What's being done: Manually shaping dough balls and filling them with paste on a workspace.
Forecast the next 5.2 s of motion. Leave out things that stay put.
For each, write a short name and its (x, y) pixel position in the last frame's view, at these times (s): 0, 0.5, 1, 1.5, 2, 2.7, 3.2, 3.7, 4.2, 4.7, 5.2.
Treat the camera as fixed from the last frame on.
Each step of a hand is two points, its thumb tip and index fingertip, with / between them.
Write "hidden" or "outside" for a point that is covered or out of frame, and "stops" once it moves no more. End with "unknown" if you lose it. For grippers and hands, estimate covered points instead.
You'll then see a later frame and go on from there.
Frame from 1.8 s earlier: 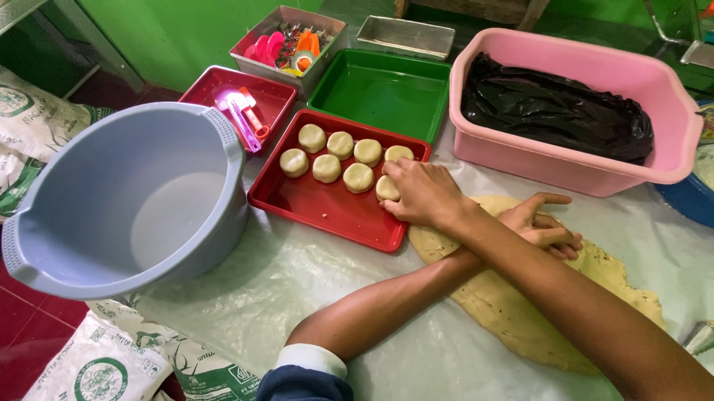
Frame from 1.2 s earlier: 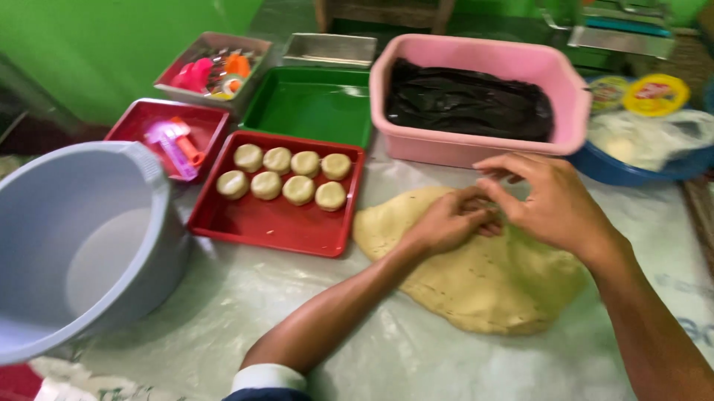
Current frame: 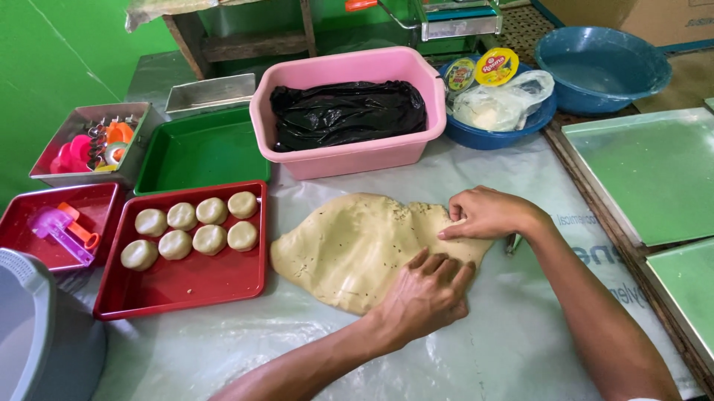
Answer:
small portion of dough: hidden (450, 225) (435, 210) (430, 212) (433, 207) (444, 199) (436, 201) (432, 203) (443, 198) (413, 183) (378, 203)
left hand: (460, 288)/(471, 260) (471, 280)/(432, 231) (451, 255)/(420, 230) (454, 256)/(420, 258) (452, 257)/(421, 259) (452, 258)/(424, 260) (444, 237)/(407, 200) (433, 238)/(413, 197) (428, 236)/(417, 200) (398, 213)/(393, 182) (412, 204)/(396, 177)
right hand: (446, 237)/(466, 228) (430, 205)/(431, 200) (414, 215)/(424, 204) (411, 191)/(414, 208) (421, 171)/(429, 198) (445, 158)/(446, 183) (425, 165)/(430, 189) (420, 167)/(427, 191) (432, 157)/(434, 182) (439, 169)/(416, 158) (397, 221)/(386, 191)

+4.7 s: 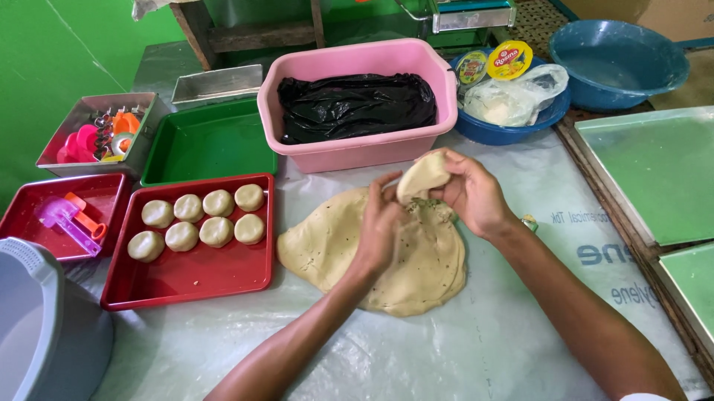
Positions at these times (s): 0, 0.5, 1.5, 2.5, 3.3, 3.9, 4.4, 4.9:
small portion of dough: (423, 176) (388, 195) (373, 199) (378, 198) (379, 198) (382, 199) (378, 199) (382, 204)
left hand: (408, 206)/(402, 175) (423, 197)/(406, 169) (396, 180)/(395, 218) (397, 205)/(406, 196) (400, 209)/(408, 199) (415, 199)/(411, 196) (394, 203)/(405, 184) (383, 187)/(399, 188)
right hand: (450, 162)/(426, 151) (406, 214)/(396, 183) (407, 192)/(403, 182) (436, 219)/(473, 229) (431, 205)/(452, 221) (403, 208)/(412, 222) (411, 198)/(418, 215) (409, 196)/(414, 217)

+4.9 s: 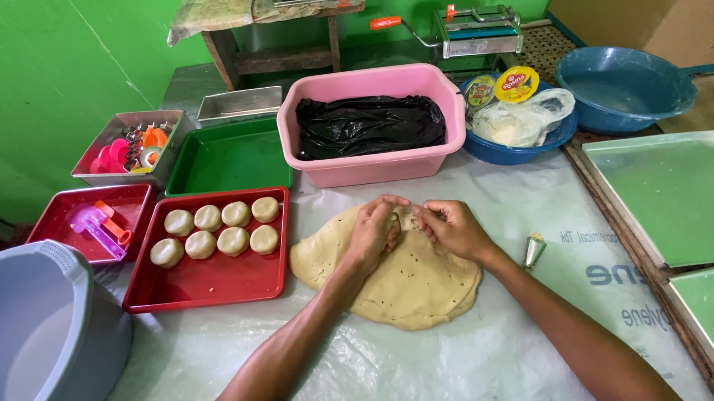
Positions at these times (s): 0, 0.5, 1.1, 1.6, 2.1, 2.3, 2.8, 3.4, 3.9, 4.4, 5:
small portion of dough: (390, 218) (387, 216) (391, 225) (388, 227) (388, 223) (388, 222) (384, 217) hidden hidden hidden (370, 217)
tiny dough scrap: hidden hidden hidden hidden hidden hidden (412, 187) (398, 205) (397, 213) (405, 216) (406, 226)
left hand: (392, 202)/(408, 203) (397, 211)/(404, 202) (389, 191)/(395, 237) (381, 190)/(397, 229) (408, 237)/(395, 240) (408, 228)/(399, 234) (407, 210)/(395, 236) (397, 208)/(401, 236) (396, 203)/(404, 233) (388, 200)/(391, 235) (380, 215)/(392, 210)
right hand: (417, 211)/(421, 231) (416, 212)/(422, 231) (424, 203)/(428, 219) (424, 202)/(422, 206) (389, 223)/(383, 213) (389, 220)/(387, 214) (414, 184)/(411, 177) (404, 212)/(396, 202) (399, 219)/(395, 212) (406, 219)/(400, 212) (410, 228)/(409, 226)

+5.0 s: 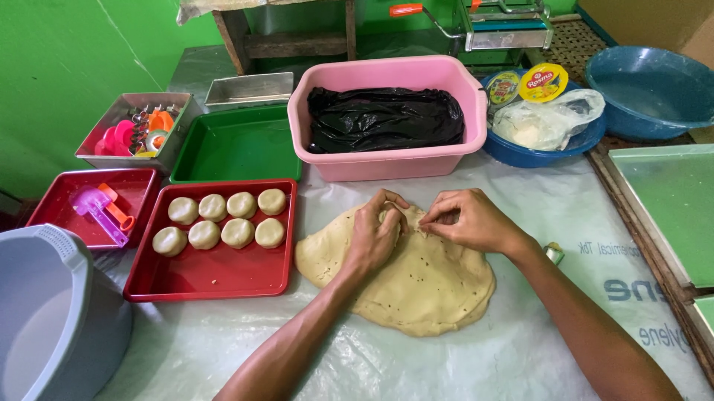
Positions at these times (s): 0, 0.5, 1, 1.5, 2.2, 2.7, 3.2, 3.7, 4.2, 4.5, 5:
small portion of dough: (386, 216) hidden hidden hidden (390, 230) (379, 228) (403, 230) (426, 231) (449, 232) (398, 235) (451, 232)
left hand: (397, 215)/(409, 210) (385, 178)/(405, 225) (358, 163)/(425, 168) (351, 172)/(404, 160) (387, 193)/(374, 154) (377, 197)/(344, 132) (407, 240)/(382, 144) (469, 313)/(437, 182) (479, 278)/(430, 184) (395, 211)/(370, 148) (463, 254)/(433, 204)
right hand: (427, 230)/(426, 228) (406, 213)/(407, 187) (403, 187)/(399, 193) (387, 234)/(390, 245) (396, 247)/(388, 169) (397, 229)/(381, 176) (429, 201)/(402, 175) (456, 174)/(413, 174) (488, 164)/(430, 141) (410, 217)/(391, 221) (472, 164)/(432, 135)

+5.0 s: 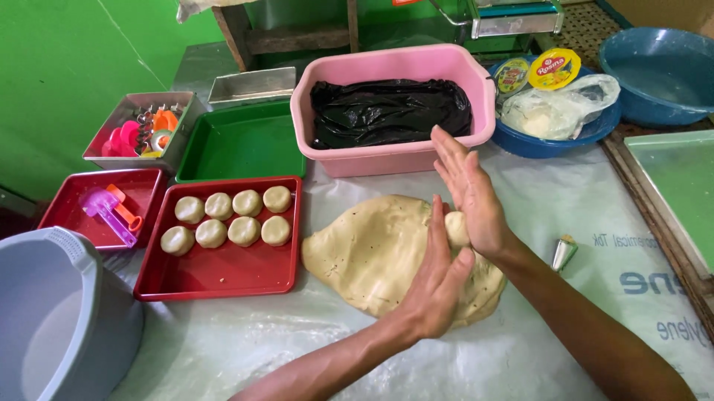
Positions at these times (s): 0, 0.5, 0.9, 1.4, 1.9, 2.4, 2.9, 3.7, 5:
small portion of dough: (455, 228) (386, 233) (391, 219) (404, 208) (404, 216) (406, 209) (403, 218) (411, 218) (418, 220)
left hand: (468, 251)/(437, 199) (356, 177)/(355, 143) (359, 178)/(373, 175) (414, 207)/(402, 174) (410, 205)/(397, 170) (416, 211)/(402, 170) (412, 209)/(402, 171) (415, 218)/(402, 177) (408, 207)/(404, 181)
right hand: (476, 157)/(434, 128) (391, 217)/(369, 215) (388, 235)/(382, 214) (396, 233)/(391, 186) (389, 245)/(383, 194) (394, 237)/(387, 193) (393, 245)/(387, 202) (393, 237)/(395, 209) (389, 238)/(398, 210)

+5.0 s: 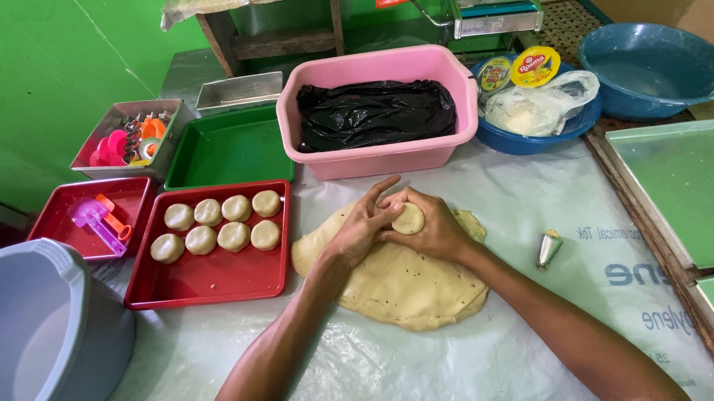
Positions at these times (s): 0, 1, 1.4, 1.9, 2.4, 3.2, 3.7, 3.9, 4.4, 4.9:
small portion of dough: (407, 218) (404, 222) (404, 220) (404, 221) (403, 222) (401, 223) (392, 202) (393, 202) (397, 211) (400, 218)
left hand: (397, 207)/(393, 181) (399, 215)/(399, 179) (396, 222)/(397, 185) (395, 225)/(400, 186) (395, 222)/(401, 185) (394, 214)/(403, 182) (363, 184)/(384, 170) (365, 184)/(382, 171) (391, 211)/(382, 180) (408, 220)/(386, 173)
right hand: (378, 237)/(386, 209) (381, 237)/(380, 208) (381, 237)/(381, 208) (382, 236)/(381, 209) (383, 237)/(382, 210) (383, 239)/(382, 209) (389, 215)/(389, 186) (393, 210)/(390, 188) (380, 229)/(380, 182) (388, 233)/(379, 200)

